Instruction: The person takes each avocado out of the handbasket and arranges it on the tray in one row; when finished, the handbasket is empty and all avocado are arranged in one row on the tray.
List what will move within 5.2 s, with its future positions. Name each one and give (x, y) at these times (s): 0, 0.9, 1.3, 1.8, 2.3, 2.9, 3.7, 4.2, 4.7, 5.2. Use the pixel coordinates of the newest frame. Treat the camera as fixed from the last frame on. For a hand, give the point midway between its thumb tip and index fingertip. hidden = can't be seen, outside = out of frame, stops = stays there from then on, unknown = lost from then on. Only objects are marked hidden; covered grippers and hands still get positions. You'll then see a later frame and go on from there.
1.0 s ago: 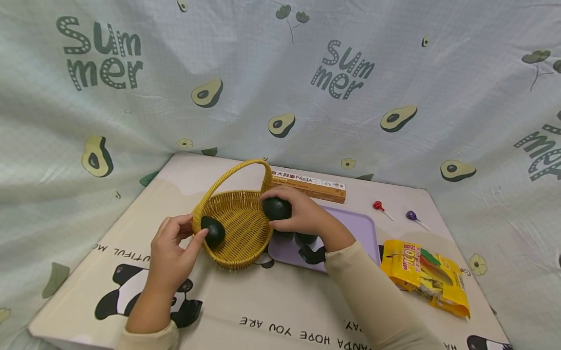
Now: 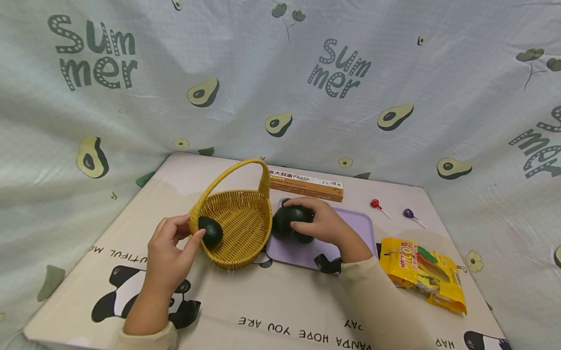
dark green avocado: (298, 217) (315, 214) (320, 217) (325, 221) (328, 226) (328, 232) stops
right hand: (284, 214) (303, 214) (306, 216) (313, 219) (317, 222) (318, 228) (318, 231) (321, 229) (321, 223) (309, 215)

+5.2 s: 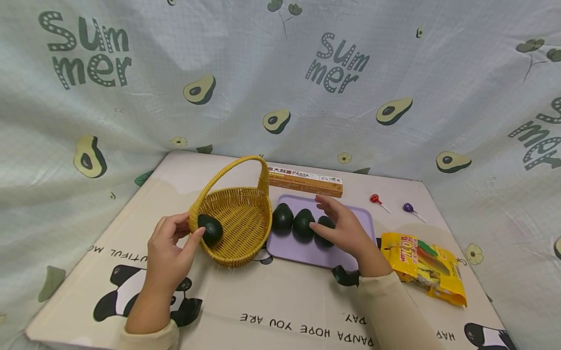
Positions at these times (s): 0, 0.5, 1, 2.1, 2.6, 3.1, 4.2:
right hand: (308, 211) (295, 209) (285, 209) (257, 206) (246, 209) (236, 210) (221, 217)

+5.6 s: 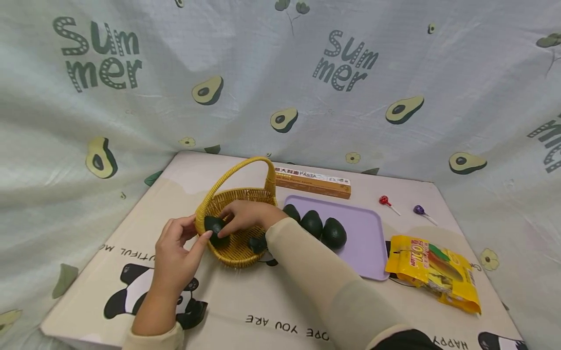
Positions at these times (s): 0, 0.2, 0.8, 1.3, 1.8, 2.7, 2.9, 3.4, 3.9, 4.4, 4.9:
dark green avocado: (216, 230) (217, 231) (218, 233) (223, 233) (231, 223) (257, 203) (261, 203) (272, 205) (283, 207) (301, 211) (321, 209)
right hand: (214, 229) (211, 227) (210, 233) (210, 230) (215, 216) (241, 200) (246, 203) (255, 204) (267, 207) (289, 210) (307, 207)

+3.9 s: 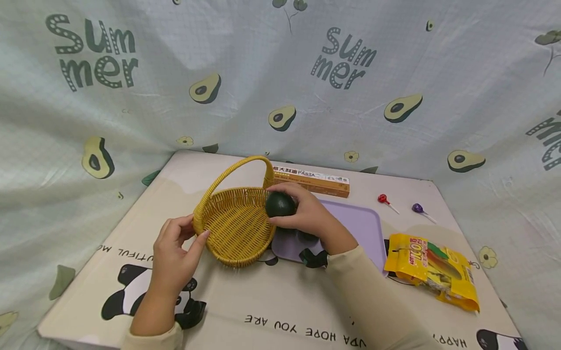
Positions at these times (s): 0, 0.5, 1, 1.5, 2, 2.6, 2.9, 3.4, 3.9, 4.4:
dark green avocado: (280, 206) (299, 210) (319, 208) (333, 211) (348, 216) (357, 222) (359, 226) (358, 231) stops
right hand: (265, 206) (287, 209) (305, 206) (322, 209) (336, 213) (348, 219) (349, 221) (350, 227) stops

